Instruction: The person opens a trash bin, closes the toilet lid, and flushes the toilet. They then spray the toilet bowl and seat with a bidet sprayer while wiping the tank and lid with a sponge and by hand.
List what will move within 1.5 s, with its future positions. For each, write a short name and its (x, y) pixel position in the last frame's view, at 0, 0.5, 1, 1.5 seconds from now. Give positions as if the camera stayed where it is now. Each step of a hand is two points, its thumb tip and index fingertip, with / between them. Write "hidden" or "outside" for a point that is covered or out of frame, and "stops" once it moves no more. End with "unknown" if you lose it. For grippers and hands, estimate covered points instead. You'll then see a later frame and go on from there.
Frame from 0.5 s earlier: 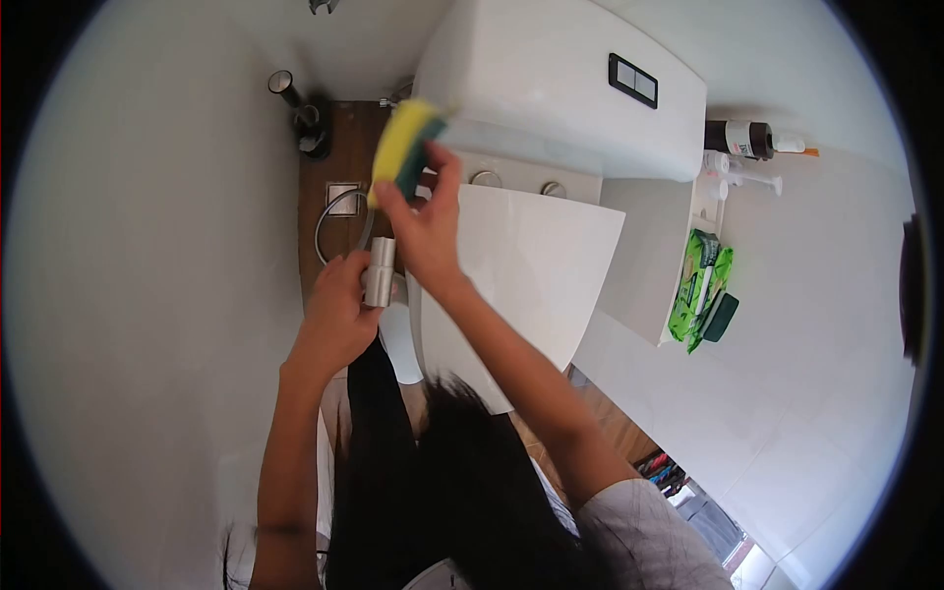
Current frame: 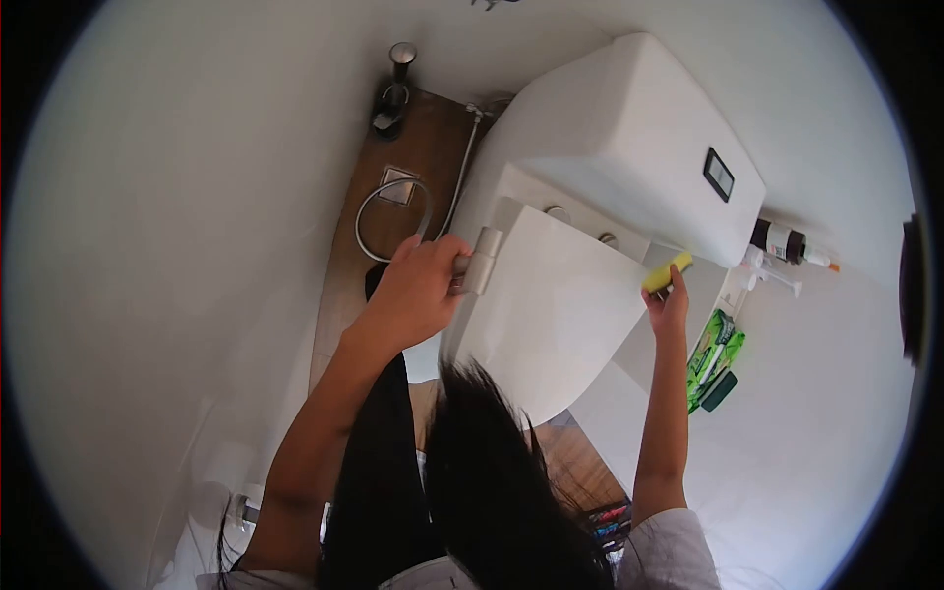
yellow and green sponge: (668, 273) (507, 79) (433, 276) (463, 180)
metal bidet sprayer: (481, 261) (396, 256) (381, 262) (377, 257)
left hand: (460, 282)/(461, 252) (397, 269)/(385, 256) (385, 272)/(374, 262) (379, 265)/(368, 257)
right hand: (670, 261)/(662, 261) (512, 97)/(515, 88) (441, 271)/(447, 267) (469, 203)/(474, 193)

